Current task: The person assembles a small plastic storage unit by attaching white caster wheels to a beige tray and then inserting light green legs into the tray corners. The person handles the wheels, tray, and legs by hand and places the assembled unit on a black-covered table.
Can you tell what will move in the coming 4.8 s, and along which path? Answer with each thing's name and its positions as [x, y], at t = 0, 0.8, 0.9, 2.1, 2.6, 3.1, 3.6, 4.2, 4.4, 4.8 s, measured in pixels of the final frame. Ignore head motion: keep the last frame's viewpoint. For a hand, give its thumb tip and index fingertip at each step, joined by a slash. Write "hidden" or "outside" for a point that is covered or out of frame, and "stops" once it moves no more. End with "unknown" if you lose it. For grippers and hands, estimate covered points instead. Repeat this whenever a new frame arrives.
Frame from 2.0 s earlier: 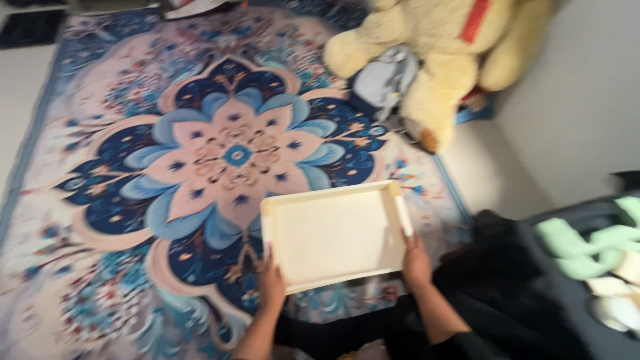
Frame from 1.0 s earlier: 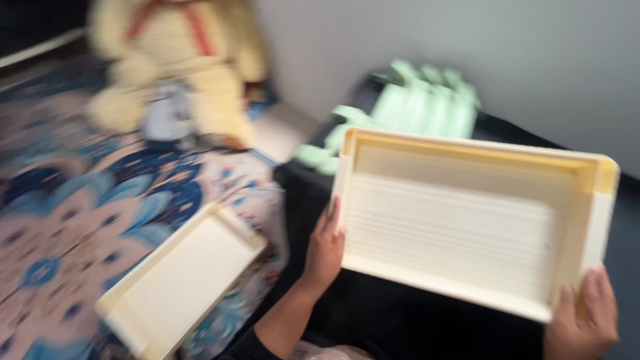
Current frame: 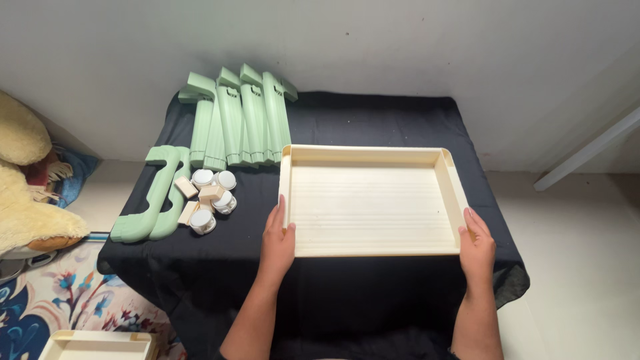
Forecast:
beige plastic tray: [372, 201] [382, 128] [393, 124] [380, 177] stops
white caster wheel: [219, 186] [219, 186] [219, 186] [219, 186] [219, 186] [219, 186] [219, 186] [231, 175] [240, 174] [273, 199]
left hand: [291, 225]/[277, 197] [335, 220]/[319, 195] [344, 212]/[344, 195] [370, 262]/[389, 253] [344, 258]/[349, 242] [230, 231]/[222, 218] [224, 186]/[199, 169] [232, 193]/[227, 178] [237, 197]/[239, 179] [273, 224]/[263, 210]
right hand: [463, 226]/[467, 210] [459, 214]/[492, 192] [446, 218]/[492, 203] [414, 258]/[423, 241] [365, 267]/[370, 241] [282, 248]/[274, 239] [234, 186]/[237, 174] [238, 188]/[246, 186] [258, 173]/[244, 177] [288, 208]/[286, 205]

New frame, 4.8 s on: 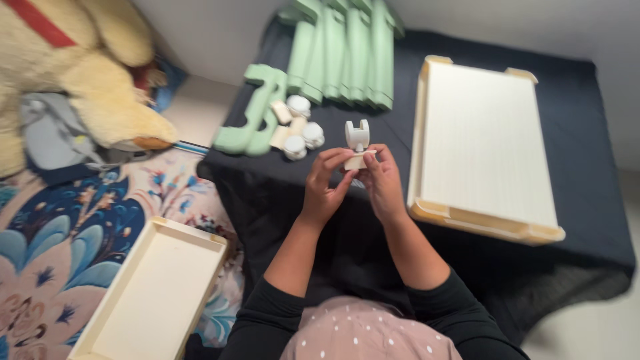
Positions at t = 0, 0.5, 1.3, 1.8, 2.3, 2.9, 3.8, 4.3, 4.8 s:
beige plastic tray: [482, 147] [482, 147] [469, 150] [460, 163] [471, 169] [469, 168] stops
white caster wheel: [358, 143] [505, 200] [556, 220] [591, 186] [599, 190] [595, 191] [589, 189] [579, 195] [590, 192]
left hand: [355, 170]/[349, 152] [470, 231]/[479, 207] [452, 235]/[478, 229] [484, 230]/[507, 226] [498, 240]/[528, 235] [496, 237]/[523, 233] stops
right hand: [370, 156]/[367, 153] [510, 223]/[514, 213] [558, 239]/[558, 233] [610, 219]/[601, 205] [615, 223]/[610, 212] [606, 224]/[606, 214] [601, 228]/[600, 219] [601, 234]/[592, 223] [604, 251]/[589, 221]

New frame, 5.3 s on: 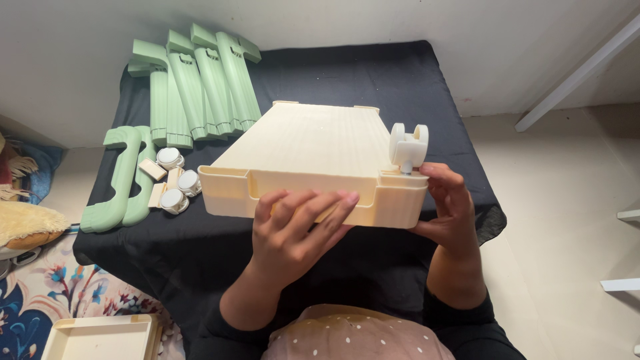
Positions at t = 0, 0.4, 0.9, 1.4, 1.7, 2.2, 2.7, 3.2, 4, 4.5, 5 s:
beige plastic tray: [315, 162] [316, 158] [315, 158] [310, 160] [311, 159] [314, 159] [326, 134] [342, 129] [364, 127] [373, 132] [373, 132]
white caster wheel: [408, 154] [406, 145] [403, 153] [393, 157] [391, 157] [392, 160] [403, 137] [420, 137] [444, 167] [461, 169] [461, 169]
left hand: [350, 220]/[354, 194] [379, 218]/[384, 165] [380, 217]/[384, 173] [373, 218]/[371, 170] [372, 220]/[369, 173] [374, 222]/[372, 176] [380, 191]/[391, 152] [393, 190]/[405, 155] [370, 210]/[369, 204] [274, 215]/[272, 211] [177, 204]/[153, 191]
right hand: [394, 221]/[421, 171] [393, 213]/[423, 167] [391, 211]/[420, 173] [385, 230]/[412, 178] [381, 231]/[409, 178] [384, 229]/[410, 179] [390, 201]/[413, 159] [412, 193]/[433, 155] [440, 197]/[460, 175] [369, 219]/[372, 213] [208, 198]/[193, 181]

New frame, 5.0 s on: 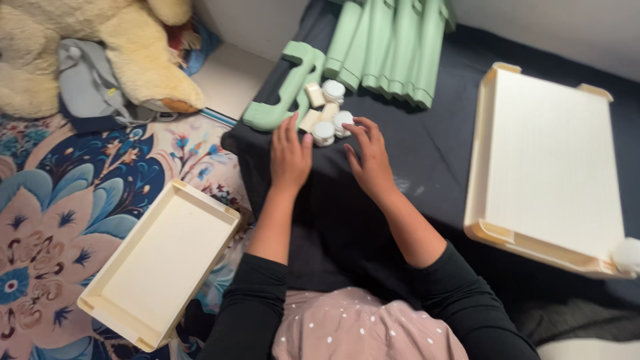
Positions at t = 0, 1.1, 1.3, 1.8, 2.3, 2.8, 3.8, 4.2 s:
beige plastic tray: [552, 168] [552, 168] [552, 168] [552, 168] [552, 168] [552, 168] [570, 161] [589, 178]
white caster wheel: [318, 128] [325, 142] [342, 153] [473, 186] [529, 211] [522, 213] [525, 214] [557, 184]
left hand: [313, 139]/[301, 117] [319, 149]/[315, 135] [320, 167]/[327, 153] [440, 201]/[448, 168] [489, 216]/[502, 209] [478, 210]/[494, 205] [472, 234]/[500, 207] [481, 228]/[507, 184]
right hand: [346, 148]/[344, 126] [338, 156]/[341, 131] [354, 163]/[359, 133] [469, 205]/[500, 169] [524, 227]/[546, 201] [515, 230]/[532, 205] [521, 232]/[538, 210] [542, 211]/[588, 176]

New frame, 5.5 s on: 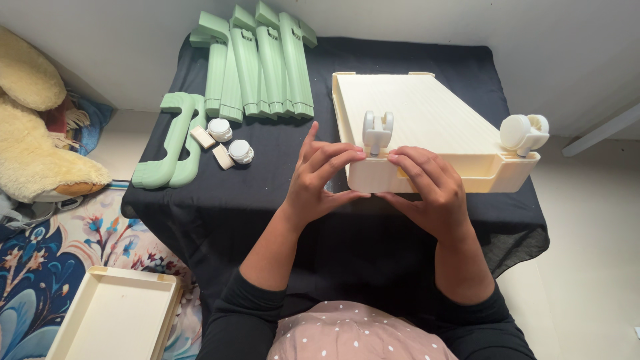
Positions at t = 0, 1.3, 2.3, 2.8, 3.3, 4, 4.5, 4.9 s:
beige plastic tray: [420, 130] [422, 140] [440, 145] [442, 148] [375, 131] [389, 134] [432, 121] [415, 128]
white caster wheel: [523, 135] [523, 135] [577, 160] [573, 121] [444, 66] [407, 50] [410, 42] [386, 44]
white caster wheel: [377, 135] [400, 205] [459, 227] [520, 224] [478, 136] [473, 82] [487, 50] [460, 49]
left hand: [370, 196]/[363, 156] [370, 198]/[373, 176] [359, 106]/[353, 93] [342, 110]/[344, 118] [306, 165]/[303, 150] [386, 214]/[345, 187] [374, 173]/[362, 151] [367, 185]/[357, 185]
right hand: [380, 189]/[392, 155] [395, 230]/[410, 217] [454, 240]/[495, 222] [502, 238]/[533, 207] [466, 159]/[489, 131] [407, 201]/[419, 181] [480, 177]/[482, 156] [454, 190]/[468, 162]

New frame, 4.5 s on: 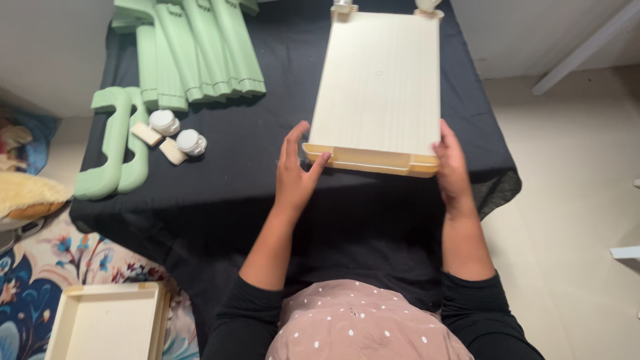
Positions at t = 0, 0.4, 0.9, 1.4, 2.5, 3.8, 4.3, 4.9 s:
beige plastic tray: [378, 90] [364, 100] [352, 98] stops
white caster wheel: [343, 6] [321, 12] [303, 19] stops
white caster wheel: [428, 6] [402, 9] [385, 14] [385, 14] [385, 14] hidden hidden hidden
white caster wheel: [185, 146] [185, 146] [185, 146] [185, 146] [261, 160] [412, 145] stops
left hand: [324, 154]/[309, 133] [321, 168]/[312, 169] [275, 171]/[269, 171] [156, 156]/[150, 143] [249, 185]/[244, 165] [397, 164]/[399, 153] [395, 164]/[400, 154] [389, 171]/[401, 159]
right hand: [434, 143]/[435, 120] [411, 159]/[424, 128] [404, 154]/[413, 147] [186, 167]/[180, 129] [278, 182]/[279, 155] [424, 165]/[426, 156] [423, 166]/[424, 157] [420, 178]/[427, 161]

